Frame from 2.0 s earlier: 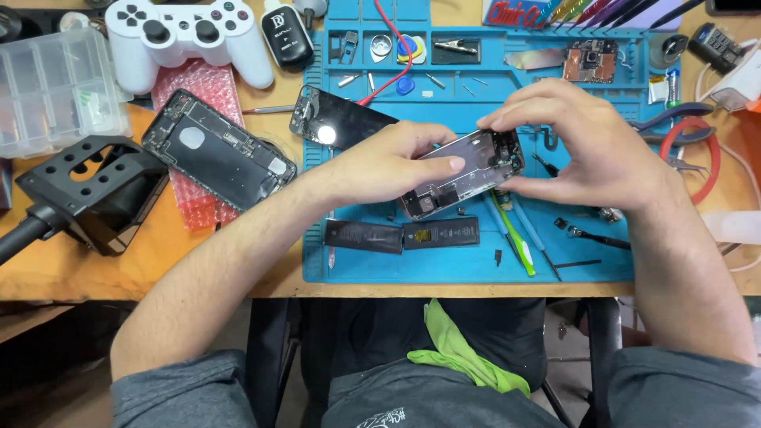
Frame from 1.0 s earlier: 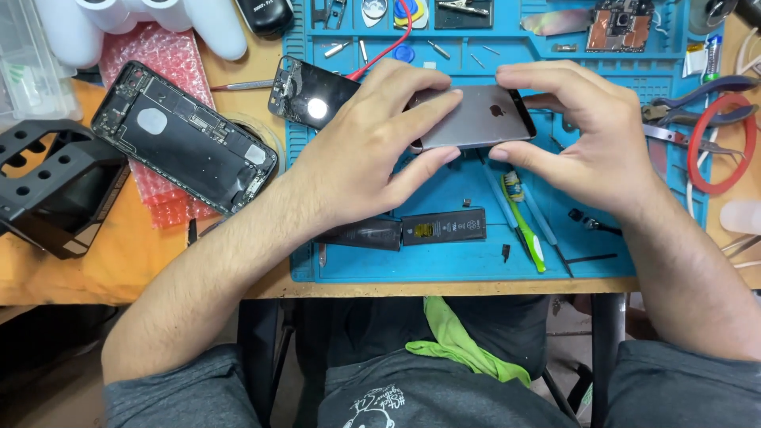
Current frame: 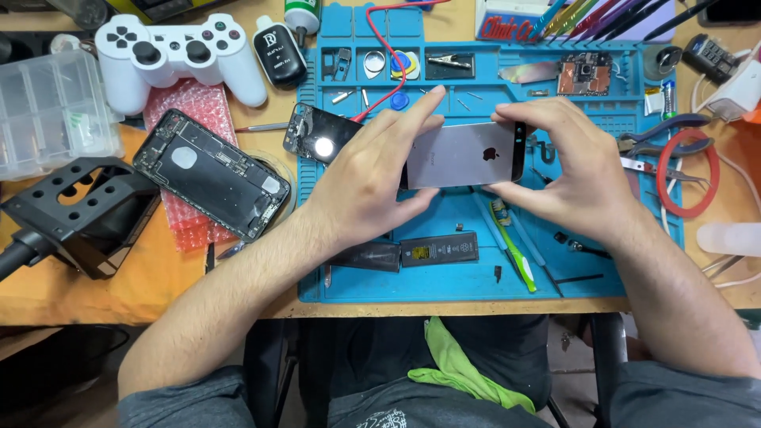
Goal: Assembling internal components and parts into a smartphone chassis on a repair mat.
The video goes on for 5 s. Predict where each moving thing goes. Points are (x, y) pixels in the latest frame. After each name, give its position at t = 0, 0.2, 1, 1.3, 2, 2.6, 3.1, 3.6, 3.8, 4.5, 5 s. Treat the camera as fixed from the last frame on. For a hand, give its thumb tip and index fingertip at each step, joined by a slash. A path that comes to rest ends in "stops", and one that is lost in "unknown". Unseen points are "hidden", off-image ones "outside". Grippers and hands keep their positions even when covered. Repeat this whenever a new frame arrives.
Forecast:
gray iPhone chassis: (461, 155) (474, 149) (522, 145) (525, 139) (471, 180) (468, 180) (463, 181) (469, 205) (471, 215) (482, 240) (479, 248)
left hand: (436, 187)/(433, 96) (437, 163)/(428, 116) (429, 158)/(422, 162) (441, 169)/(436, 165) (466, 206)/(457, 144) (459, 194)/(454, 142) (436, 166)/(490, 204) (465, 221)/(488, 206) (468, 239)/(497, 207) (465, 279)/(512, 237) (460, 312)/(491, 171)
right hand: (486, 178)/(503, 109) (501, 174)/(528, 98) (558, 184)/(578, 81) (560, 176)/(589, 71) (494, 210)/(512, 125) (489, 211)/(512, 127) (507, 181)/(516, 121) (506, 187)/(511, 146) (515, 190)/(516, 154) (523, 210)/(520, 173) (509, 221)/(523, 180)

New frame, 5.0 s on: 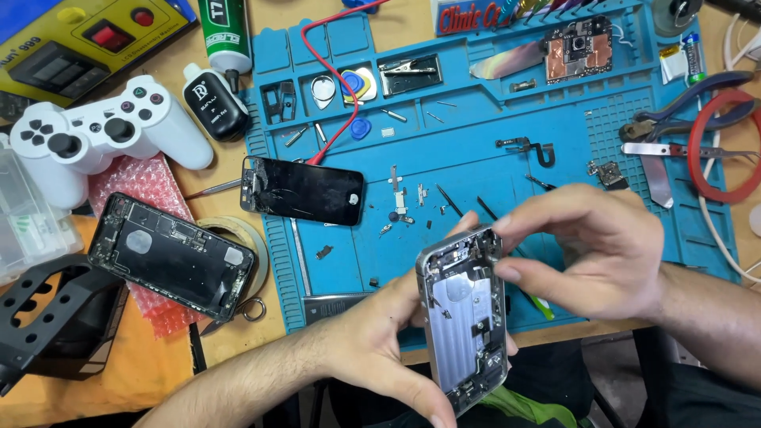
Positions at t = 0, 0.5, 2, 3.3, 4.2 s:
left hand: (445, 424)/(466, 222) (459, 424)/(487, 241) (466, 402)/(508, 313) (464, 365)/(493, 257) (449, 381)/(492, 286)
right hand: (501, 272)/(510, 221) (489, 304)/(505, 286) (491, 294)/(508, 276) (503, 350)/(506, 301) (497, 281)/(503, 244)

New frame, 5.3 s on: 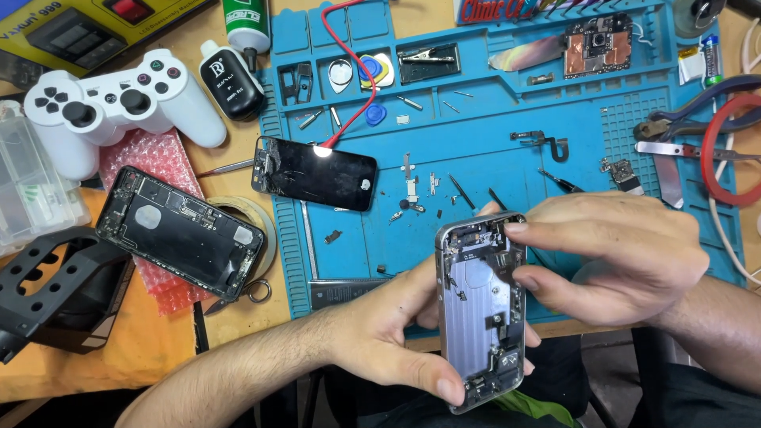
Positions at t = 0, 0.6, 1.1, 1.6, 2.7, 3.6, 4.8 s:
gray iPhone chassis: (483, 311) (483, 320) (505, 311) (513, 320) (317, 175) (335, 179) (298, 180)
left hand: (457, 395)/(497, 229) (448, 402)/(480, 209) (481, 411)/(514, 244) (503, 374)/(521, 257) (288, 253)/(304, 128) (299, 198)/(344, 110) (262, 171)/(312, 147)
right hand: (513, 269)/(517, 226) (531, 213)/(520, 205) (531, 252)/(531, 230) (542, 299)/(543, 280) (496, 172)/(501, 163) (451, 208)/(448, 192) (429, 232)/(402, 214)

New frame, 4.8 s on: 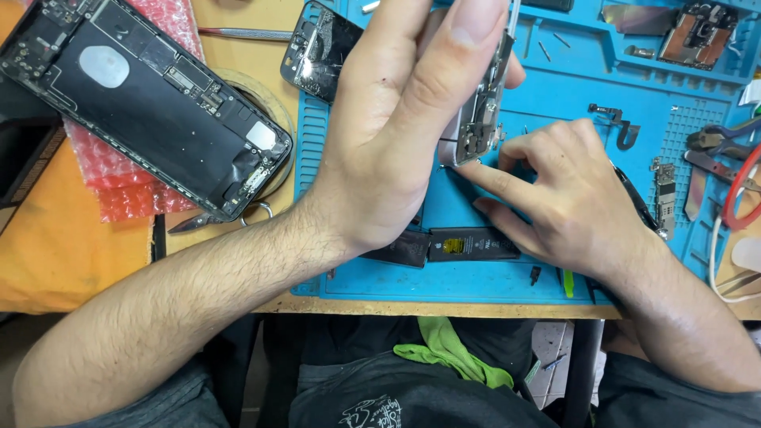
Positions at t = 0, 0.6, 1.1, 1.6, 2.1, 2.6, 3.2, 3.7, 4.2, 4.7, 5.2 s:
gray iPhone chassis: (480, 65) (482, 66) (487, 67) (470, 55) (472, 62) (480, 64) (475, 46) (498, 47) (501, 42) (501, 49) (508, 51)
left hand: (475, 22)/(497, 22) (479, 22)/(506, 9) (481, 19)/(503, 16) (454, 3)/(495, 44) (464, 6)/(488, 41) (469, 4)/(492, 42) outside/(504, 40) outside/(500, 16) outside/(501, 10) outside/(503, 9) (513, 12)/outside
right hand: (481, 191)/(464, 164) (485, 182)/(494, 132) (472, 198)/(494, 140) (476, 201)/(475, 141) (471, 212)/(463, 173) (501, 191)/(521, 135) (546, 177)/(585, 144) (541, 210)/(527, 195) (542, 176)/(532, 151) (552, 142)/(552, 123) (532, 152)/(532, 139)

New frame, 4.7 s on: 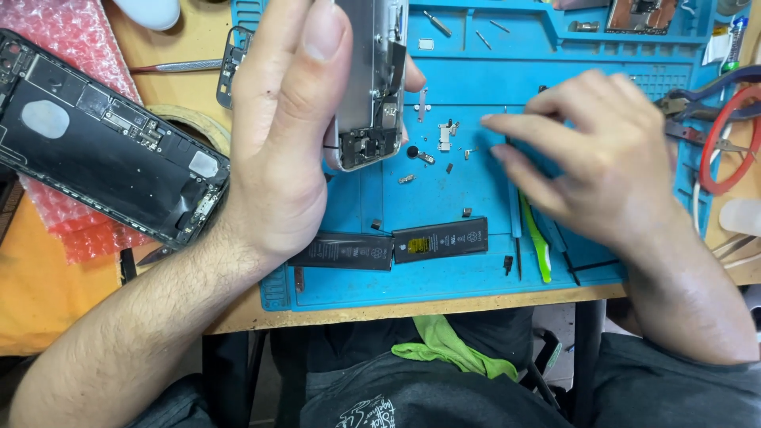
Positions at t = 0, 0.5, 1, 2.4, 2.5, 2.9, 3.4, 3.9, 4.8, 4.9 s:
gray iPhone chassis: (371, 69) (379, 70) (392, 68) (465, 75) (463, 75) (465, 77) (465, 79) (488, 75) (628, 81) (640, 80)
cracked black phone screen: (235, 68) (235, 68) (235, 68) (235, 68) (235, 68) (235, 68) (235, 68) (235, 68) (336, 113) (334, 116)
left hand: (327, 26)/(380, 26) (344, 42)/(391, 3) (361, 53)/outside (476, 160)/outside (475, 163)/(436, 4) (480, 163)/(436, 4) (479, 161)/(437, 2) (490, 173)/outside (323, 163)/(384, 64) (311, 150)/(375, 84)
right hand: (498, 134)/(495, 115) (480, 146)/(477, 134) (487, 142)/(471, 133) (468, 141)/(471, 140) (462, 144)/(477, 147) (469, 131)/(477, 153) (496, 99)/(497, 110) (519, 165)/(491, 91) (526, 203)/(578, 89) (531, 196)/(591, 85)

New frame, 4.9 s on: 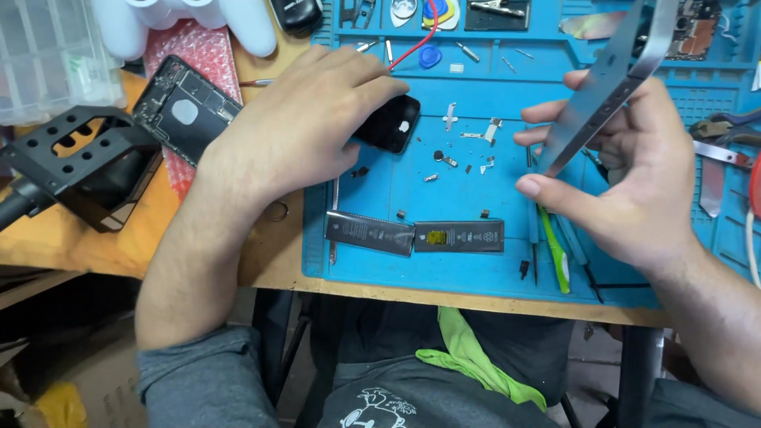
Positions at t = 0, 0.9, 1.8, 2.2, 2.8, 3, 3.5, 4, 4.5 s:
gray iPhone chassis: (604, 83) (595, 90) (591, 87) (588, 89) (552, 90) (517, 120) (470, 178) (470, 172) (470, 172)
cracked black phone screen: (369, 117) (346, 77) (333, 51) (343, 52) (319, 55) stops
small camera module with flex cable: hidden (388, 110) (388, 110) (388, 110) (411, 102) (408, 88) (424, 108) (471, 169) (479, 183)
left hand: (347, 141)/(399, 91) (345, 121)/(359, 42) (350, 90)/(358, 50) (371, 79)/(372, 90) (399, 103)/(393, 103) (390, 96)/(393, 102) (405, 116)/(410, 131) (457, 173)/(458, 186) (462, 190)/(460, 199)
right hand: (519, 185)/(571, 90) (522, 182)/(565, 86) (521, 189)/(565, 91) (518, 194)/(561, 91) (511, 179)/(561, 92) (515, 177)/(555, 101) (491, 216)/(497, 145) (481, 184)/(491, 160) (476, 181)/(488, 179)

